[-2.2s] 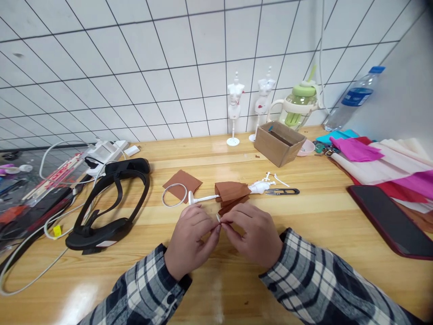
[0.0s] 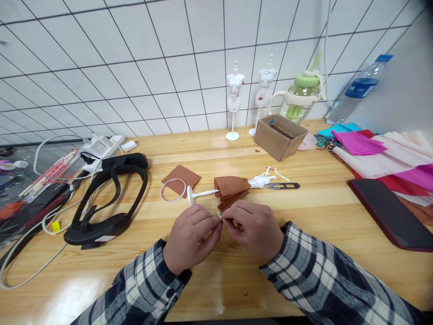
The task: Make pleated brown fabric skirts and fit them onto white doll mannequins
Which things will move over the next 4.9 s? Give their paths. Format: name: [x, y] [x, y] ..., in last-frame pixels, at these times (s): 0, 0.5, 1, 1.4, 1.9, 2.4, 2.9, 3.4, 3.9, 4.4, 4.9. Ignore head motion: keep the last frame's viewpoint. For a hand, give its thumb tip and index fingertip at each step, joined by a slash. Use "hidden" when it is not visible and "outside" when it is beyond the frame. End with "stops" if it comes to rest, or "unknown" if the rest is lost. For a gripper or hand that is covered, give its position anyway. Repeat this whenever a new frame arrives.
left hand: [219, 225]/[222, 228] [218, 220]/[222, 219] [214, 216]/[218, 219] [213, 217]/[218, 224] [216, 221]/[221, 224] [216, 220]/[218, 227] [217, 219]/[223, 224] [216, 222]/[221, 226] [215, 222]/[221, 225] [216, 219]/[222, 226] [215, 218]/[222, 221]
right hand: [226, 219]/[224, 221] [230, 212]/[228, 214] [222, 221]/[217, 216] [222, 221]/[217, 217] [224, 220]/[221, 219] [223, 219]/[221, 219] [223, 223]/[221, 222] [224, 220]/[218, 211] [225, 220]/[222, 220] [224, 218]/[219, 217] [224, 220]/[216, 218]

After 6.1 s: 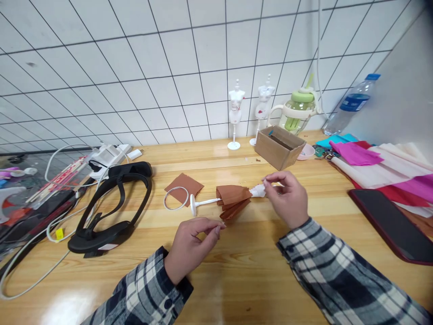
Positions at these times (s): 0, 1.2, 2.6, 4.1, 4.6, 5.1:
left hand: [219, 228]/[225, 230] [214, 231]/[223, 235] [228, 207]/[231, 208] [228, 209]/[232, 211] [225, 208]/[227, 214] [227, 208]/[230, 208]
right hand: [265, 183]/[267, 181] [253, 198]/[245, 191] [241, 208]/[240, 207] [237, 209]/[231, 209] [242, 205]/[234, 206] [235, 209]/[232, 207]

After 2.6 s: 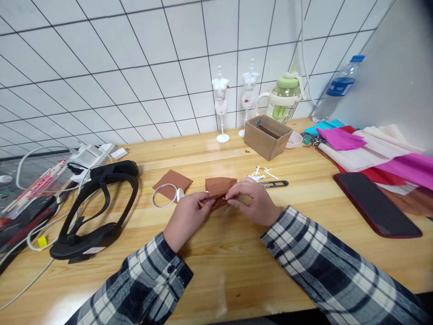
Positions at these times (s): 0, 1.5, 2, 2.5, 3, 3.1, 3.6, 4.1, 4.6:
left hand: [216, 201]/[219, 202] [216, 202]/[220, 204] [213, 202]/[216, 207] [215, 202]/[218, 202] [213, 203]/[217, 204] [214, 203]/[218, 204] [211, 206]/[217, 206] [210, 201]/[211, 202] [209, 198]/[207, 204]
right hand: [228, 200]/[227, 200] [225, 202]/[219, 203] [229, 198]/[221, 199] [222, 202]/[220, 200] [219, 202]/[220, 203] [218, 201]/[221, 203] [218, 201]/[220, 202] [225, 201]/[228, 201] [252, 189]/[247, 180]

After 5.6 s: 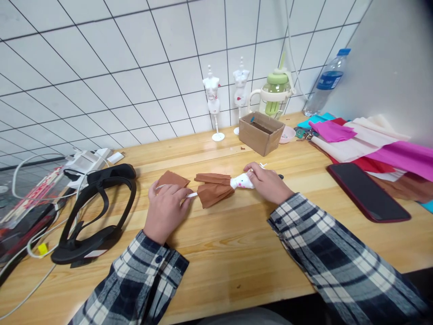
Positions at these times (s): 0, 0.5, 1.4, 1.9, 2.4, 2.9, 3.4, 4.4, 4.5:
thin white tape roll: hidden hidden [143, 177] [204, 210] [199, 206] [199, 206] [195, 206] [130, 179] [143, 182]
left hand: [191, 197]/[191, 196] [176, 192]/[180, 188] [150, 192]/[149, 189] [212, 235]/[219, 224] [209, 223]/[217, 218] [209, 221]/[212, 219] [207, 218]/[210, 216] [130, 189]/[138, 187] [153, 187]/[154, 187]
right hand: [249, 173]/[244, 172] [246, 176]/[240, 173] [237, 179]/[233, 167] [216, 215]/[204, 189] [212, 216]/[213, 197] [211, 216]/[222, 215] [217, 208]/[221, 210] [229, 193]/[229, 195] [228, 191]/[228, 194]

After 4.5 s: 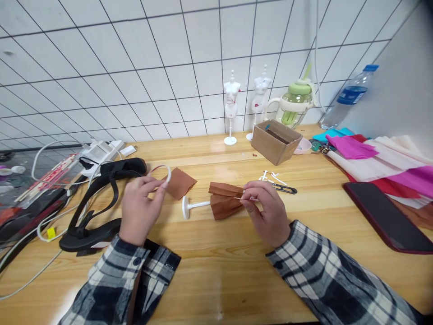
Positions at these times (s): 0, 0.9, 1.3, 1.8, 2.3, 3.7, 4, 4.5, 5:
thin white tape roll: [158, 178] [176, 188] stops
small white tape strip: [242, 198] [226, 226] [221, 202] [227, 205] [221, 216] [221, 220] [223, 221] [241, 206] [266, 174]
left hand: [167, 184]/[167, 184] [218, 230]/[224, 231] [214, 218]/[226, 204] [222, 230]/[235, 209] [219, 218]/[224, 216] [220, 220]/[225, 225] [221, 223]/[224, 227] [219, 223]/[230, 224] [217, 226]/[229, 225]
right hand: [245, 199]/[244, 201] [231, 210]/[232, 212] [231, 213]/[226, 211] [233, 212]/[228, 211] [224, 218]/[221, 218] [226, 221]/[221, 220] [226, 222]/[225, 223] [239, 201]/[245, 204] [271, 174]/[267, 169]

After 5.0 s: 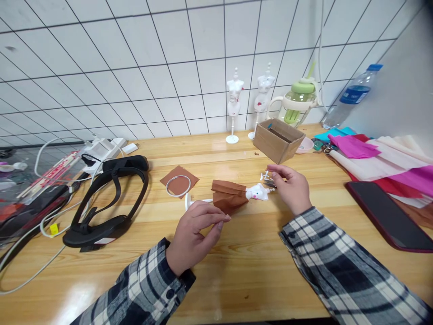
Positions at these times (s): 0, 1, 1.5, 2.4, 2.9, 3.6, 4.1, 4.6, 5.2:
white doll mannequin with pleated brown skirt: [229, 197] [229, 197] [229, 209] [234, 206] [234, 208] stops
left hand: [220, 223]/[232, 222] [217, 216]/[220, 204] [207, 213]/[206, 214] [225, 214]/[219, 209] [227, 213]/[224, 212] [225, 206]/[218, 212] [227, 211]/[223, 213] [228, 212]/[229, 211] [225, 212]/[227, 212]
right hand: [273, 172]/[268, 168] [232, 215]/[233, 218] [241, 199]/[237, 201] [240, 203]/[232, 208] [238, 214]/[230, 214] [240, 203]/[230, 210] [241, 202]/[230, 209] [244, 202]/[229, 208] [232, 206]/[226, 201]

